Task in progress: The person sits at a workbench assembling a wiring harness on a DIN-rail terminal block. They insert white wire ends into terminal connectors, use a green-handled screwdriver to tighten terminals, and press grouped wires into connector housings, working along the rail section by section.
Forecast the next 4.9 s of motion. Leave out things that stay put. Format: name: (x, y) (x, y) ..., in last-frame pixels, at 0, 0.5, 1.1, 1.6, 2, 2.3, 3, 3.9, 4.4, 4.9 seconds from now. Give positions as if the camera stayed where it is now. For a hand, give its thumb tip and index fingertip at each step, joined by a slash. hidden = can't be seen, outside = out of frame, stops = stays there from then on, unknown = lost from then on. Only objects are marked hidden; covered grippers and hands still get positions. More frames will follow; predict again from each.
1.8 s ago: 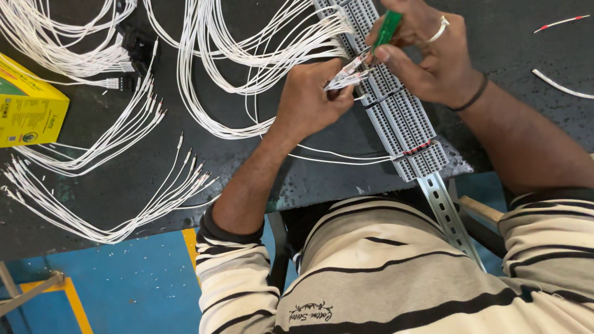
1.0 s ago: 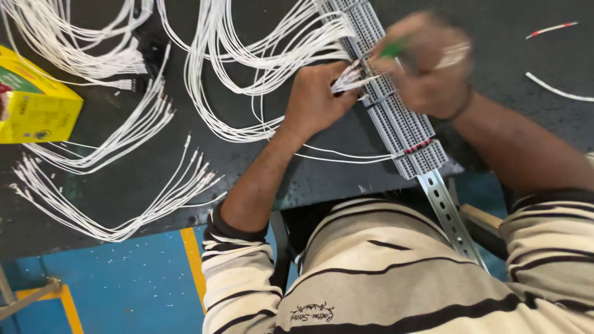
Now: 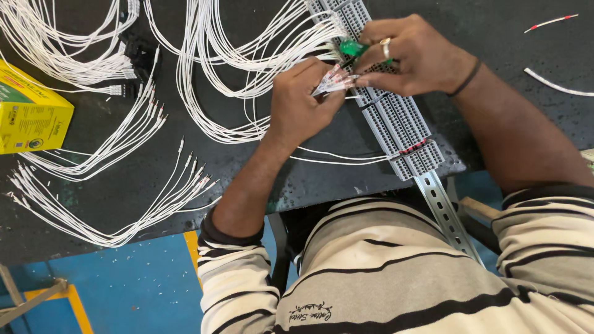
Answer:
green-handled screwdriver: (355, 49) (370, 34) (363, 64) (357, 61) (375, 7) (358, 41) hidden (362, 30) (367, 38) (443, 8)
left hand: (343, 85)/(334, 77) (351, 97)/(341, 88) (353, 88)/(343, 80) (352, 88)/(345, 73) (328, 71)/(328, 63) (348, 79)/(334, 75) (339, 78)/(332, 64) (348, 79)/(339, 67) (348, 84)/(335, 77) (341, 71)/(334, 60)
right hand: (362, 83)/(360, 66) (366, 54)/(366, 10) (354, 76)/(358, 49) (349, 75)/(352, 47) (382, 26)/(376, 27) (363, 76)/(360, 63) (382, 43)/(373, 27) (354, 49)/(357, 19) (349, 62)/(351, 53) (410, 32)/(420, 19)

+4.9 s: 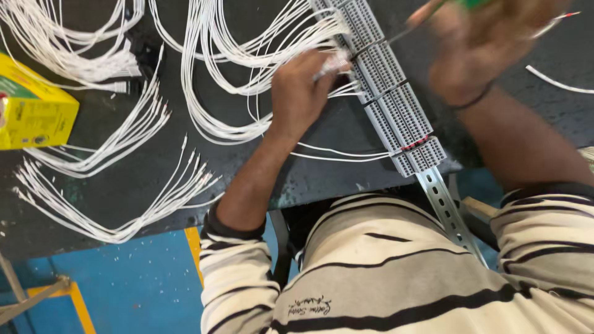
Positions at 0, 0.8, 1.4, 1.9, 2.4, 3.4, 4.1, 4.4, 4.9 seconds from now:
green-handled screwdriver: (445, 5) (368, 33) (384, 18) (367, 51) (364, 48) (359, 43) (361, 71) (375, 77) (364, 33)
left hand: (343, 68)/(337, 57) (346, 74)/(335, 66) (346, 82)/(338, 76) (352, 83)/(346, 73) (321, 64)/(323, 46) (350, 78)/(342, 69) (356, 104)/(352, 93) (360, 106)/(354, 93) (348, 75)/(340, 67)
right hand: (412, 29)/(423, 16) (367, 69)/(369, 56) (387, 27)/(383, 19) (351, 72)/(352, 58) unknown

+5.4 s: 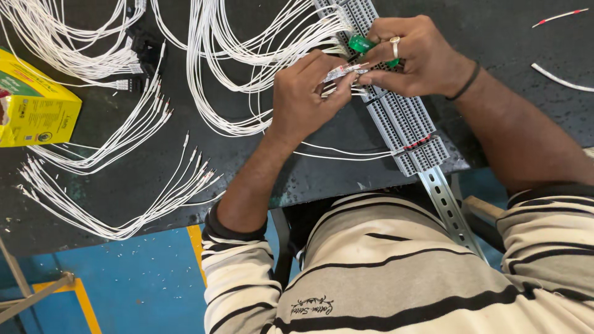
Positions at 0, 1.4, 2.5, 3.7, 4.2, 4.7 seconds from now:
green-handled screwdriver: (363, 45) outside (379, 22) (366, 29) (365, 30) (375, 32)
left hand: (351, 76)/(342, 67) (339, 69)/(333, 60) (348, 82)/(338, 76) (351, 76)/(342, 67) (351, 84)/(346, 71) (352, 102)/(355, 85)
right hand: (368, 83)/(368, 63) (415, 9)/(404, 20) (370, 35)/(367, 11) (370, 70)/(372, 53) (372, 65)/(369, 52) (372, 54)/(370, 24)

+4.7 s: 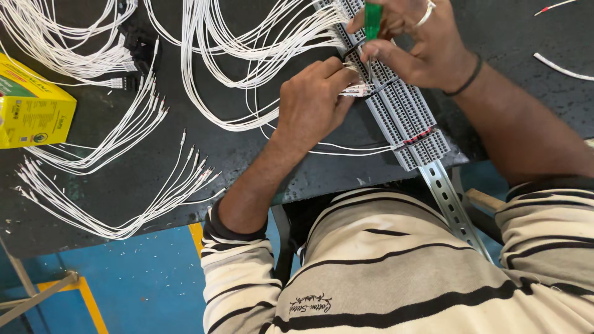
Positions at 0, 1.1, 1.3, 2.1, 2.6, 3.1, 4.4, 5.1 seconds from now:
green-handled screwdriver: (372, 24) (375, 62) (405, 26) (357, 24) (367, 3) (358, 28) (364, 16) (361, 11)
left hand: (350, 96)/(353, 79) (357, 89)/(354, 75) (348, 71)/(347, 64) (339, 56)/(331, 47) (341, 58)/(327, 57) (348, 55)/(337, 48) (341, 62)/(339, 50) (341, 64)/(335, 57)
right hand: (370, 47)/(367, 16) (385, 69)/(392, 44) (400, 27)/(408, 1) (361, 53)/(363, 42) (369, 12)/(369, 12) (351, 34)/(356, 15) (366, 56)/(366, 42) (368, 40)/(370, 34)

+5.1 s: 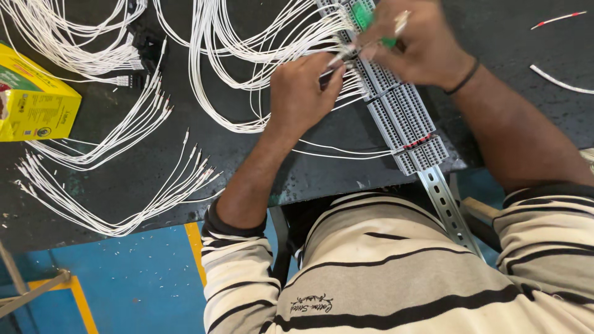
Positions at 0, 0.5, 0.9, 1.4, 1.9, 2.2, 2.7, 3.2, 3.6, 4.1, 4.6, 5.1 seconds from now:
green-handled screwdriver: (365, 19) (371, 12) (360, 13) (357, 35) (368, 27) (370, 22) (368, 20) (366, 18) (360, 44) (405, 18) (383, 21) (386, 22)
left hand: (344, 69)/(338, 62) (345, 69)/(335, 69) (348, 67)/(339, 62) (351, 65)/(343, 60) (345, 69)/(347, 53) (347, 67)/(346, 52) (343, 76)/(337, 76) (346, 75)/(339, 71) (350, 71)/(342, 67) (363, 99)/(346, 56) (362, 128)/(332, 74) (362, 128)/(329, 75)
right hand: (371, 47)/(373, 41) (374, 25)/(372, 7) (357, 36)/(353, 21) (362, 46)/(369, 16) (366, 64)/(369, 50) (367, 63)/(371, 49) (387, 27)/(375, 23) (367, 33)/(363, 14) (351, 55)/(353, 28) outside/(424, 4) (390, 19)/(386, 13) (378, 33)/(377, 23)

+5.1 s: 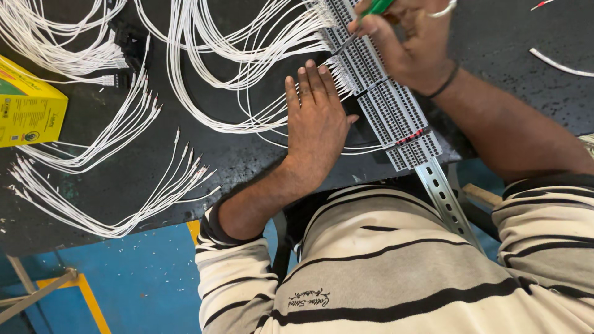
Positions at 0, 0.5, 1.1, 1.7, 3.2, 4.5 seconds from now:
green-handled screwdriver: (375, 10) (378, 12) (380, 12) (376, 14) (373, 17) outside
left hand: (355, 120)/(320, 67) (356, 121)/(320, 67) (356, 121)/(320, 67) (358, 121)/(322, 67) (358, 124)/(321, 66) (342, 99)/(333, 25)
right hand: (367, 22)/(366, 12) (371, 21)/(373, 10) (369, 29)/(372, 12) (365, 31)/outside (363, 35)/outside outside

